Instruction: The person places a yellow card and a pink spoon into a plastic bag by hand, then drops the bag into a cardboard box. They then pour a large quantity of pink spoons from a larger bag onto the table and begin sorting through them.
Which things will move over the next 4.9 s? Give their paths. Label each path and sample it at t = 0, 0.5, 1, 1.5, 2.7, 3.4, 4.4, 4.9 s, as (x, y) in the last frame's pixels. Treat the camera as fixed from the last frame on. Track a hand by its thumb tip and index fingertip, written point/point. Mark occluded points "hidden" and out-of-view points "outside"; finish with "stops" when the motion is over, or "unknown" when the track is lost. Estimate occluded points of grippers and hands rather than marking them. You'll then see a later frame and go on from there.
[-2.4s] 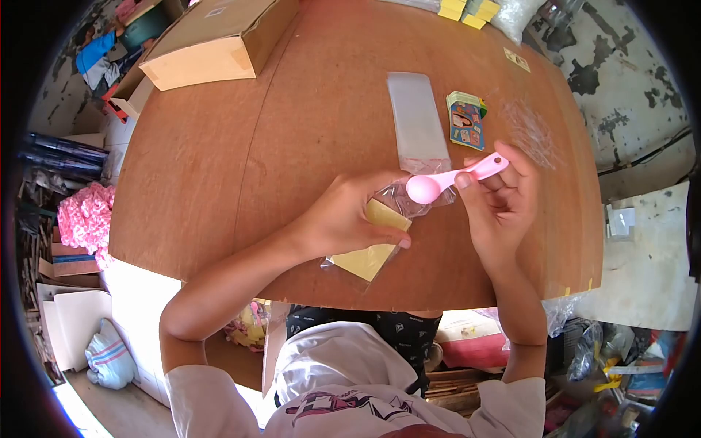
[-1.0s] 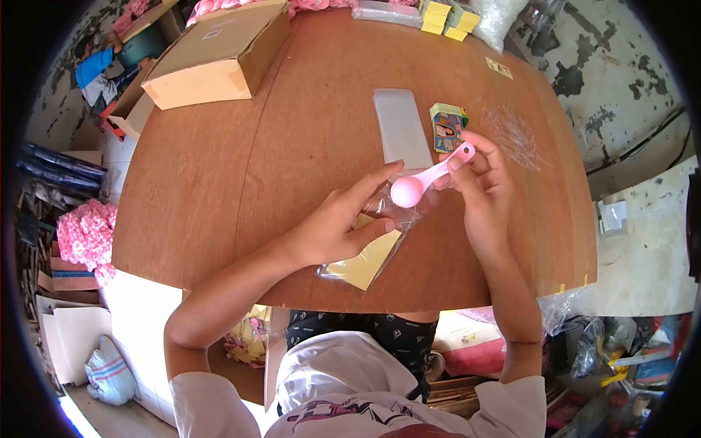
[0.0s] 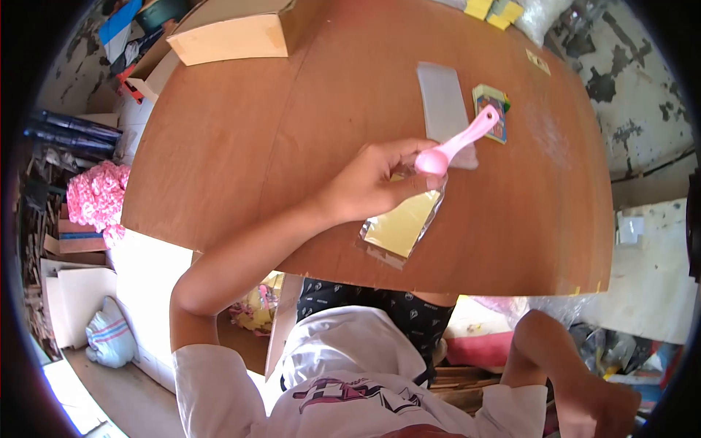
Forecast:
pink plastic spoon: (457, 142) (458, 146) (468, 156) (475, 148) (490, 177) (481, 196) (464, 184) (445, 188)
small clear bag with yellow card: (405, 215) (405, 217) (412, 220) (408, 204) (398, 201) (383, 210) (409, 222) (406, 217)
left hand: (437, 182)/(444, 155) (441, 184)/(447, 161) (443, 192)/(456, 159) (432, 176)/(426, 122) (421, 197)/(429, 148) (424, 203)/(437, 161) (441, 218)/(456, 173) (440, 214)/(451, 156)

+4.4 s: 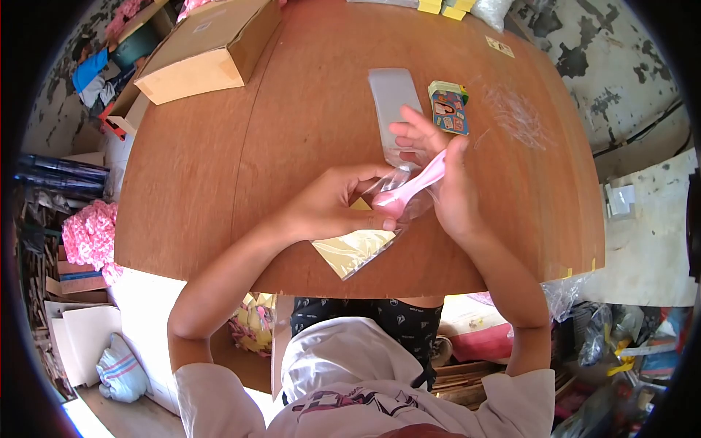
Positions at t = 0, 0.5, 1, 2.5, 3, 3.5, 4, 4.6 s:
pink plastic spoon: (412, 187) (394, 193) (379, 176) (371, 212) (373, 217) (355, 187) (355, 182) (389, 91)
small clear bag with yellow card: (364, 232) (361, 228) (359, 207) (359, 240) (360, 244) (357, 212) (356, 207) (406, 97)
left hand: (394, 224)/(407, 176) (393, 220)/(400, 160) (384, 206)/(379, 133) (380, 186)/(384, 160) (381, 192)/(390, 162) (360, 154)/(368, 132) (355, 150)/(360, 129) (361, 153)/(339, 100)
right hand: (472, 131)/(402, 109) (422, 147)/(392, 120) (410, 120)/(404, 120) (384, 163)/(387, 154) (399, 161)/(397, 159) (522, 88)/(509, 85) (516, 105)/(514, 99) (425, 100)/(427, 93)

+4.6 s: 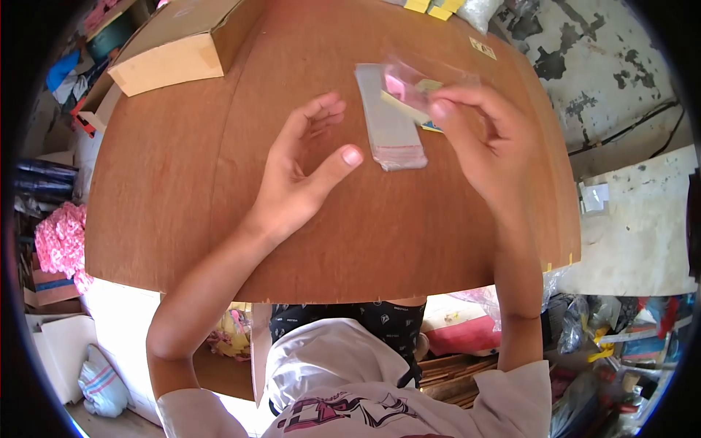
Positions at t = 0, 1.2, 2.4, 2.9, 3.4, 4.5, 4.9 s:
pink plastic spoon: (396, 88) (360, 166) (360, 166) (354, 157) hidden hidden hidden
small clear bag with yellow card: (414, 95) (372, 191) (375, 190) (362, 200) (225, 332) hidden hidden
left hand: (362, 152)/(336, 94) (354, 145)/(364, 137) (338, 147)/(359, 152) (351, 186)/(357, 141) (227, 337)/(210, 310) (259, 331)/(255, 330) (259, 334)/(247, 324)
right hand: (435, 100)/(435, 93) (398, 151)/(390, 143) (410, 154)/(399, 154) (389, 187)/(391, 145) (400, 167)/(389, 152) (369, 170)/(365, 165) (366, 177)/(362, 172)

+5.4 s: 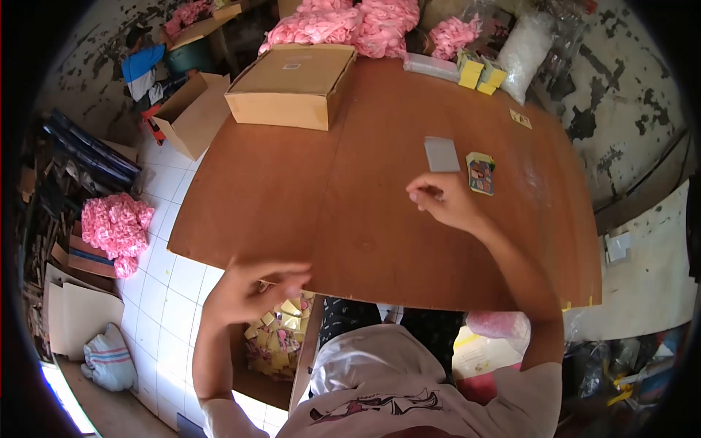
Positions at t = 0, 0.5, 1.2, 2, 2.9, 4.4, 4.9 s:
large clear bag of pink spoons: (314, 30) (314, 30) (302, 26) (302, 19) (394, 34) (405, 107) (406, 105)
left hand: (298, 279)/(307, 257) (349, 184)/(352, 154) (347, 182)/(351, 151) (346, 183)/(350, 151) (349, 186)/(351, 155) (374, 164)/(378, 139) (393, 162)/(393, 153)
right hand: (411, 183)/(408, 182) (334, 21)/(346, 28) (333, 10)/(347, 18) (340, 0)/(349, 9) outside (410, 166)/(408, 151) (403, 157)/(406, 153)

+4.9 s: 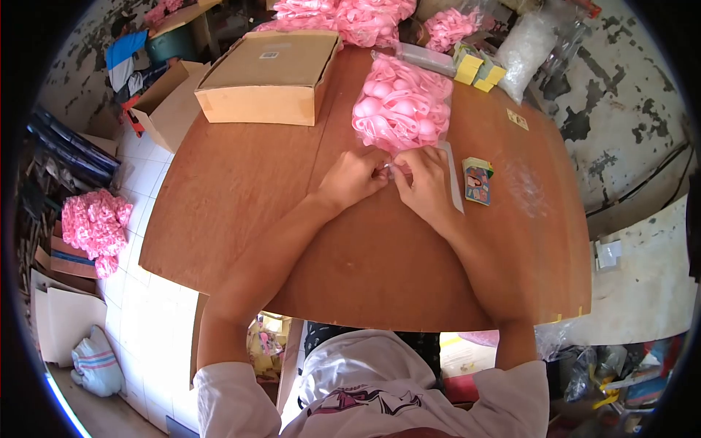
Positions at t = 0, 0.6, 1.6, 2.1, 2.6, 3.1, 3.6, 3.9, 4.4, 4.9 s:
large clear bag of pink spoons: (402, 104) (405, 105) (411, 111) (409, 112) (402, 112) (404, 115) (409, 117) (407, 116) (406, 122) (404, 126)
left hand: (384, 170)/(385, 160) (388, 173)/(394, 163) (389, 162)/(393, 155) (380, 155)/(384, 147) (347, 139)/(345, 130) (368, 155)/(363, 146) (374, 163)/(378, 149) (372, 155)/(372, 152) (343, 153)/(350, 145) (426, 327)/(427, 312)
right hand: (397, 165)/(401, 161) (402, 167)/(404, 152) (410, 161)/(413, 158) (412, 164)/(412, 156) (438, 156)/(445, 148) (411, 167)/(417, 153) (432, 158)/(434, 149) (403, 189)/(399, 176) (426, 178)/(419, 149) (402, 206)/(390, 178)

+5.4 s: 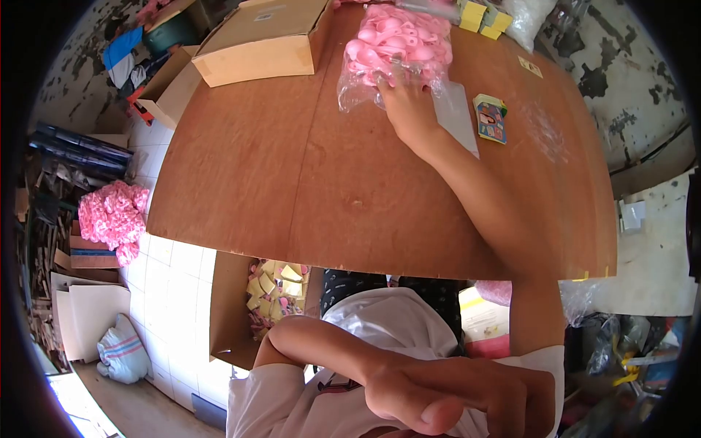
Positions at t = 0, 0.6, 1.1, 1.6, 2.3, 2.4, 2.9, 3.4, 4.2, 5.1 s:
handful of pink spoons: hidden hidden (388, 90) (391, 154) (375, 175) (373, 171) (324, 146) (298, 114) (306, 108) (342, 92)
left hand: (430, 414)/outside (424, 202)/(472, 291) (375, 197)/(393, 191) (428, 181)/(379, 132) (388, 180)/(383, 157) (382, 178)/(378, 161) (327, 151)/(332, 155) (300, 101)/(286, 100) (335, 116)/(287, 78) (377, 110)/(343, 56)
right hand: (395, 93)/(380, 69) (389, 74)/(378, 49) (416, 113)/(401, 81) (419, 180)/(411, 138) (393, 197)/(390, 157) (387, 194)/(386, 158) (337, 144)/(334, 141) (316, 105)/(326, 126) (377, 81)/(387, 56) (379, 93)/(391, 70)

